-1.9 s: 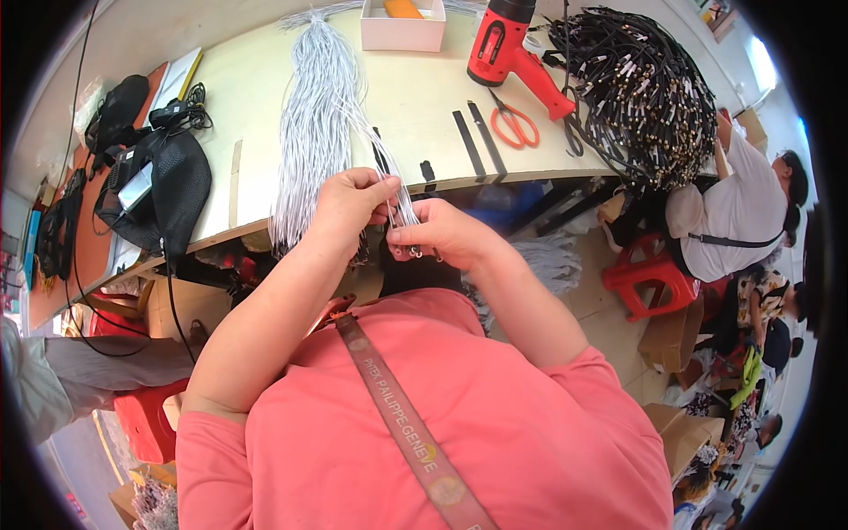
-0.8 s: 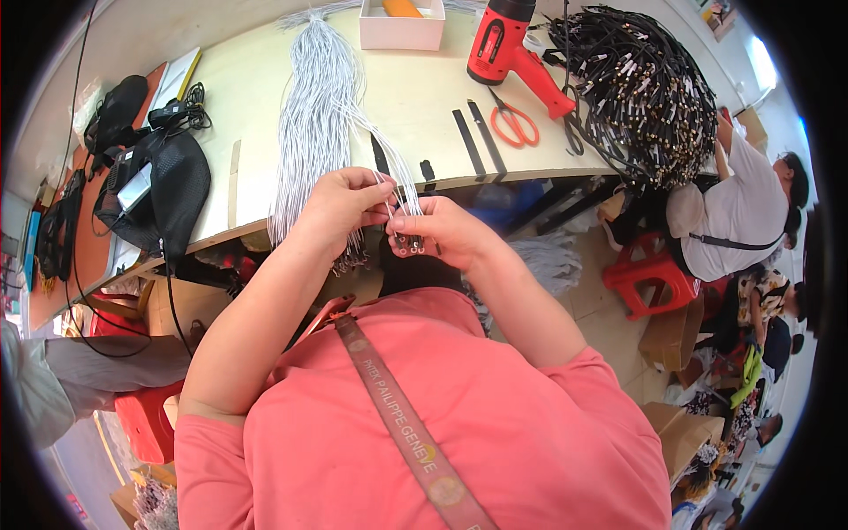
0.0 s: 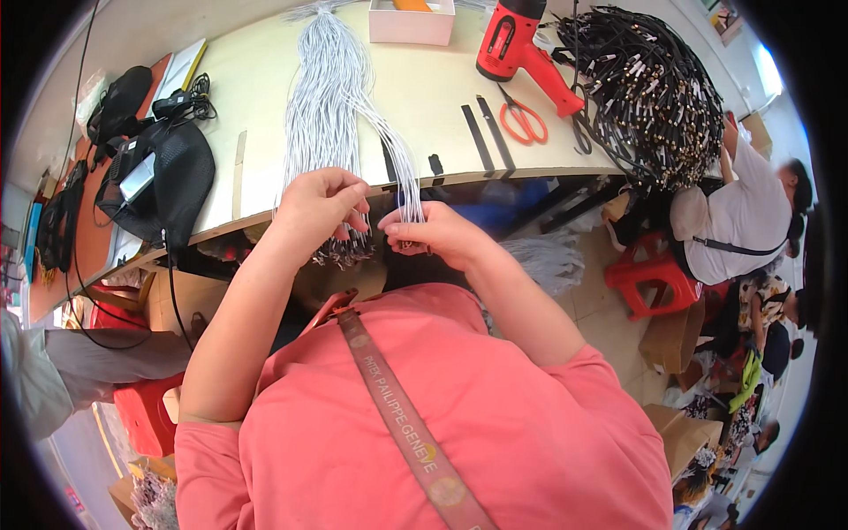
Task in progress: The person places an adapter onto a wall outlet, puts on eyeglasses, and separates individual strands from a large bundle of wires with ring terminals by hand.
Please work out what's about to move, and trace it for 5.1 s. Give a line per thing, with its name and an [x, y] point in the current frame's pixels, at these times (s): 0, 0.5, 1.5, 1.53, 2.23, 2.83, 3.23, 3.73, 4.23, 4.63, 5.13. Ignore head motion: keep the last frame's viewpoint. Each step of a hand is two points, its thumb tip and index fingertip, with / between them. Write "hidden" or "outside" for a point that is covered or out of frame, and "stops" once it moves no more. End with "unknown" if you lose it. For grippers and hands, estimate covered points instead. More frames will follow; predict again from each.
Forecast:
bundle of white wires with ring terminals: [327, 126] [324, 128] [325, 131] [325, 131] [327, 124] [334, 106] [347, 110] [333, 121] [329, 125] stops
left hand: [361, 184]/[365, 192] [347, 184]/[353, 190] [341, 184]/[345, 169] [342, 184]/[346, 167] [344, 189]/[346, 185] [333, 135]/[336, 118] [342, 130]/[330, 123] [371, 187]/[370, 189] [360, 210]/[370, 207] [329, 227]/[338, 225] [363, 233]/[374, 228]
right hand: [394, 227]/[389, 228] [440, 222]/[448, 207] [370, 205]/[363, 205] [369, 205]/[362, 205] [376, 189]/[370, 193] [383, 191]/[380, 192] [379, 194]/[375, 192] [386, 188]/[379, 192] [389, 193]/[382, 193] [394, 193]/[388, 193] [390, 206]/[380, 202]

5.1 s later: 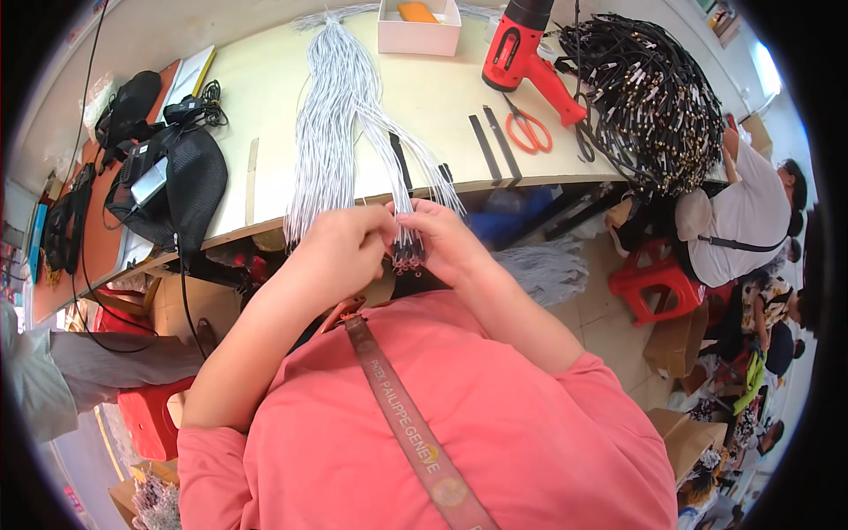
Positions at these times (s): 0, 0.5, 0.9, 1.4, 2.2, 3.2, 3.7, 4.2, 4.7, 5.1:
left hand: [375, 240]/[385, 235] [403, 206]/[397, 220] [406, 197]/[418, 207] [400, 201]/[404, 208] [398, 205]/[406, 208] [394, 195]/[391, 201] [398, 197]/[397, 203] stops
right hand: [401, 214]/[390, 210] [422, 220]/[406, 206] [412, 231]/[402, 232] [415, 233]/[415, 242] [413, 230]/[411, 243] [408, 249]/[410, 259] [399, 232]/[401, 243] [404, 232]/[405, 240] stops

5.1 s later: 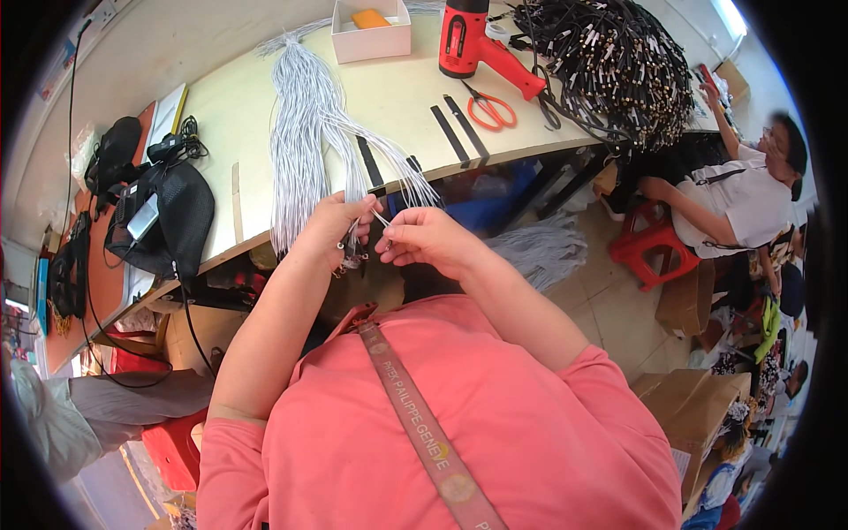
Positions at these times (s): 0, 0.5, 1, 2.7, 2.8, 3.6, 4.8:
right hand: [387, 230]/[387, 238] [386, 240]/[388, 247] [382, 241]/[383, 250] [381, 228]/[380, 241] [383, 227]/[381, 240] [379, 232]/[378, 245] [387, 251]/[387, 262]

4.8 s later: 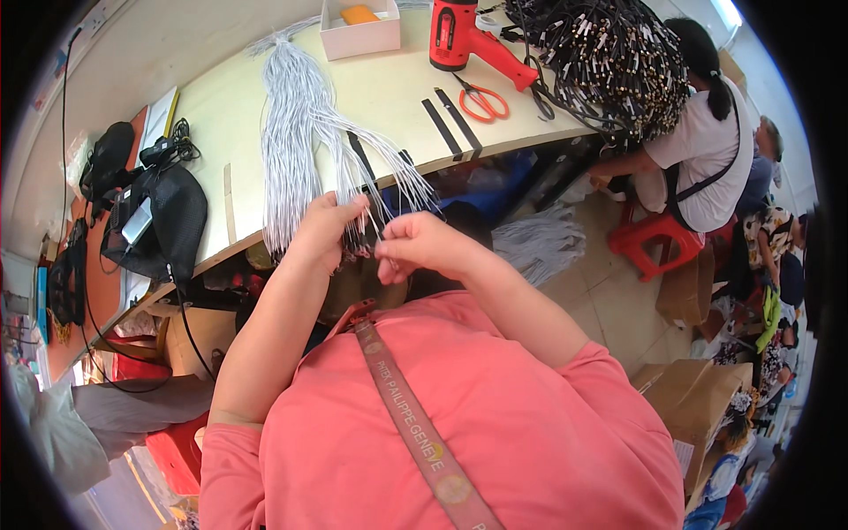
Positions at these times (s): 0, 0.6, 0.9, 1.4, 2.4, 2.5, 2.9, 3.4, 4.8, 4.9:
right hand: [380, 246]/[381, 258] [383, 241]/[383, 257] [376, 244]/[377, 260] [381, 255]/[382, 268] [384, 227]/[383, 241] [384, 228]/[382, 242] [382, 227]/[382, 239] [375, 237]/[382, 243] [387, 225]/[393, 226] [377, 229]/[385, 237]

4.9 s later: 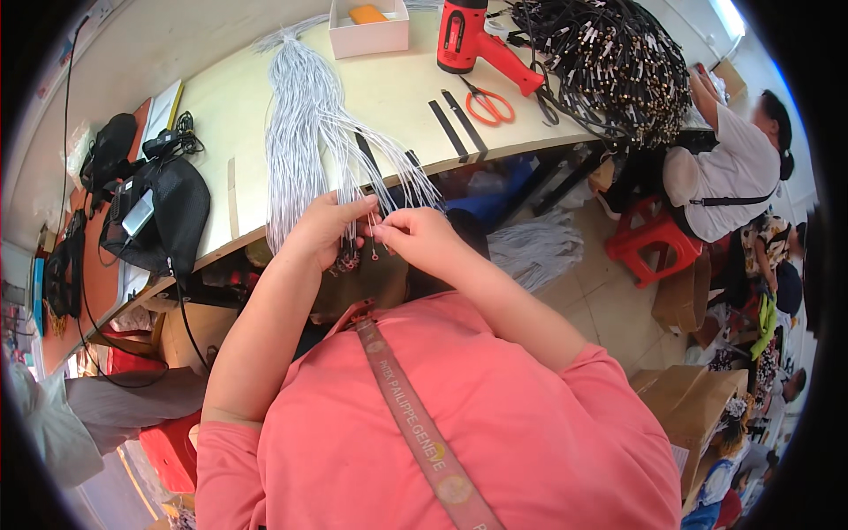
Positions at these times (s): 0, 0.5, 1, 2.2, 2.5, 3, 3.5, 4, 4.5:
right hand: [382, 228]/[389, 236] [380, 237]/[385, 245] [378, 245]/[387, 250] [411, 229]/[413, 230] [373, 231]/[378, 234] [374, 224]/[375, 235] [370, 230]/[374, 243] [371, 241]/[376, 256] [373, 237]/[373, 259]

